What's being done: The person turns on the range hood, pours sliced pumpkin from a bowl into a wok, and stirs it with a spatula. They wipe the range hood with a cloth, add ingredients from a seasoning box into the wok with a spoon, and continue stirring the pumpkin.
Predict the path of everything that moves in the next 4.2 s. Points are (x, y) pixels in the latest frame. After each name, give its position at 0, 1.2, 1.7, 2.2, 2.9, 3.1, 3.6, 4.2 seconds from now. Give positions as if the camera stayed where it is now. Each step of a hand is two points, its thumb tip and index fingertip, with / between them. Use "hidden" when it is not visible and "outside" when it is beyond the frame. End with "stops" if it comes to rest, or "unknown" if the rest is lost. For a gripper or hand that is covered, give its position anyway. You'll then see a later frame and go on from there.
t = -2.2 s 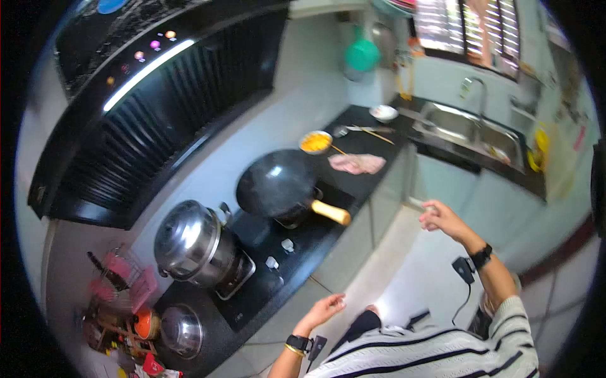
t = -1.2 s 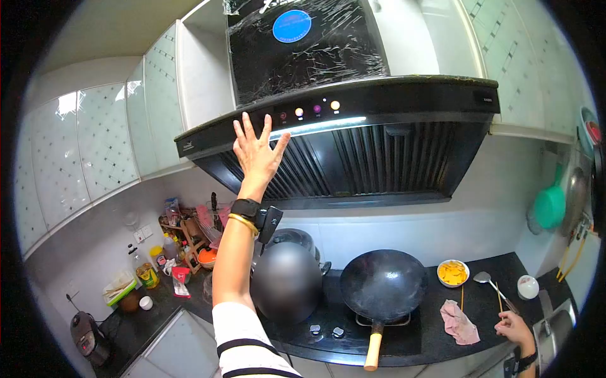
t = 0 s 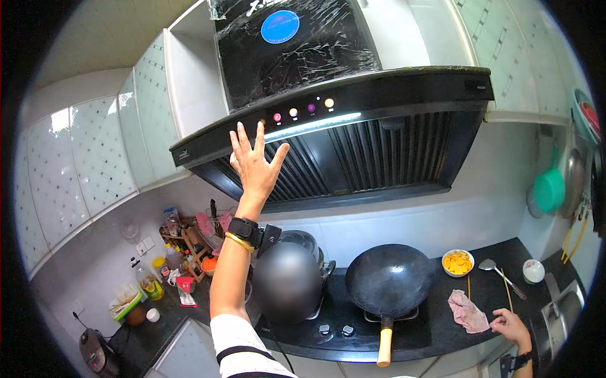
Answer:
white bowl: (457, 263) (457, 263) (457, 263) (456, 263) (442, 250) (419, 267) (408, 277) (438, 241)
pile of pumpkin slices: (457, 263) (457, 263) (457, 263) (455, 264) (440, 252) (416, 269) (405, 280) (392, 292)
right hand: (493, 326)/(496, 313) (481, 309)/(484, 295) (482, 268)/(482, 270) (462, 269)/(456, 274) (459, 248)/(454, 251) (436, 259)/(433, 263) (416, 259)/(417, 258) (454, 234)/(453, 230)

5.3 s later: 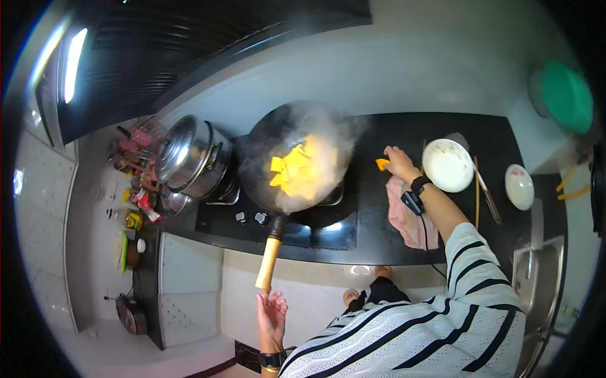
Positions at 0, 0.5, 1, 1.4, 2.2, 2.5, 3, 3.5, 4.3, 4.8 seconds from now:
single pumpkin slice: (382, 164) (382, 151) hidden hidden hidden hidden hidden hidden hidden hidden
metal spatula: (479, 178) (479, 178) (479, 178) (479, 178) (496, 127) (416, 150) (336, 186) (283, 190) (331, 173) (270, 208)
left hand: (253, 294)/(269, 289) (269, 303)/(276, 296) (314, 299)/(318, 294) (371, 299)/(370, 295) (357, 339)/(355, 331) (327, 328)/(328, 319) (268, 333)/(270, 328) (249, 302)/(250, 296) (254, 286)/(263, 282) (251, 280)/(261, 276)
right hand: (385, 165)/(386, 151) (368, 139)/(376, 142) (473, 235)/(478, 227) (535, 261)/(541, 255) (506, 176)/(511, 175) (477, 216)/(481, 199) (340, 218)/(340, 197) (268, 183)/(257, 200) (317, 175)/(323, 169) (253, 247)/(245, 242)

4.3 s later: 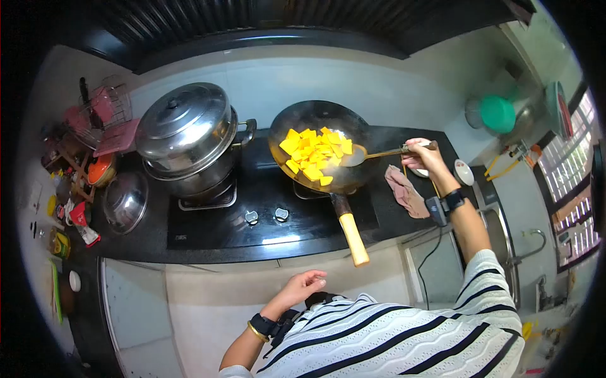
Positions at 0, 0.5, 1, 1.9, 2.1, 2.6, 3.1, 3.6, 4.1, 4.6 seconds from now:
metal spatula: (386, 153) (364, 175) (370, 165) (388, 165) (389, 169) (347, 154) (344, 150) (318, 198) (404, 150) (352, 156)
left hand: (323, 281)/(326, 275) (330, 269)/(332, 264) (363, 250)/(364, 253) (256, 314)/(261, 312) (235, 321)/(236, 317) (206, 346)/(209, 342) (199, 351)/(202, 348) (214, 323)/(215, 318) (253, 313)/(251, 309) (259, 327)/(257, 322)
right hand: (411, 143)/(408, 141) (395, 195)/(393, 189) (392, 181)/(390, 176) (410, 161)/(408, 162) (416, 135)/(414, 146) (368, 139)/(367, 143) (356, 147)/(353, 143) (337, 223)/(324, 214) (428, 148)/(425, 144) (379, 164)/(375, 161)

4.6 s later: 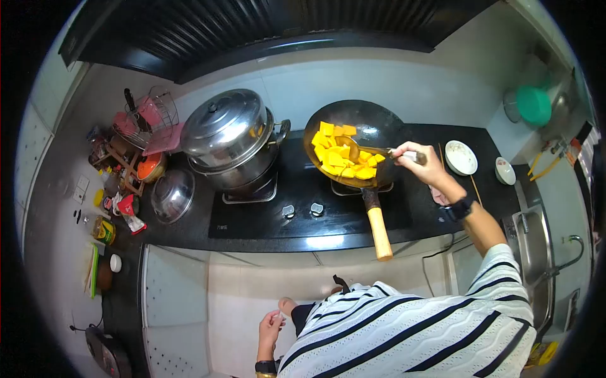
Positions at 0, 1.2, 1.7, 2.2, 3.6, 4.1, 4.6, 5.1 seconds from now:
metal spatula: (379, 150) (396, 138) (329, 157) (387, 152) (406, 131) (376, 138) (427, 146) (404, 136)
domed steel steamer lid: (223, 128) (223, 128) (227, 126) (205, 113) (225, 124) stops
left hand: (281, 314)/(280, 309) (191, 122)/(190, 112) (214, 108)/(213, 101) (182, 93)/(181, 89) (214, 107)/(214, 101) (207, 102)/(204, 82) (225, 294)/(216, 291) (256, 343)/(251, 346)
right hand: (400, 156)/(397, 153) (424, 126)/(421, 127) (354, 187)/(347, 181) (419, 158)/(420, 156) (429, 140)/(431, 140) (391, 146)/(388, 145) (449, 114)/(452, 131) (429, 119)/(428, 129)

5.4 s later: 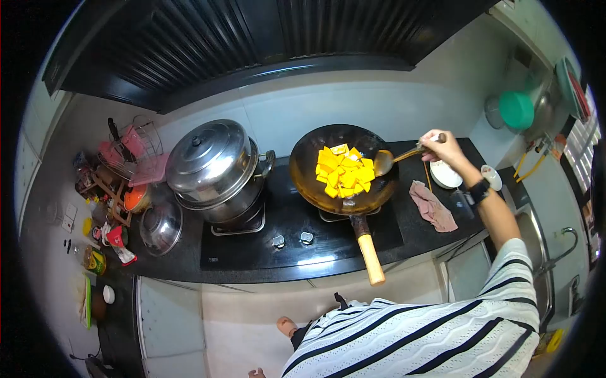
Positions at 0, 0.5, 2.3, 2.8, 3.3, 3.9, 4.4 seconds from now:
metal spatula: (407, 154) (381, 171) hidden hidden (365, 174) (370, 195) (401, 170)
right hand: (421, 137)/(421, 141) (410, 172)/(406, 172) unknown

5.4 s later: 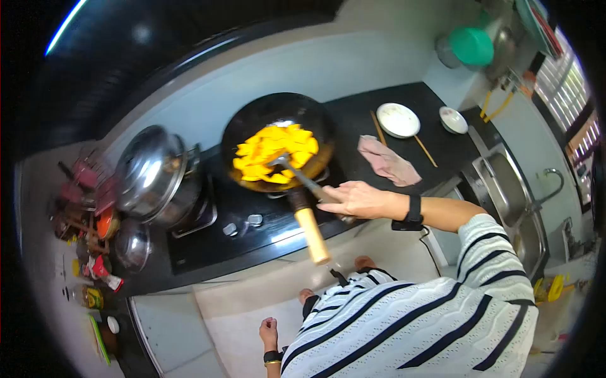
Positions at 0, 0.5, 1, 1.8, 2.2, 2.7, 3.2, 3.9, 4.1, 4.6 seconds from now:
pink cloth: (387, 161) (425, 157) (479, 152) (77, 105) outside hidden hidden outside outside hidden

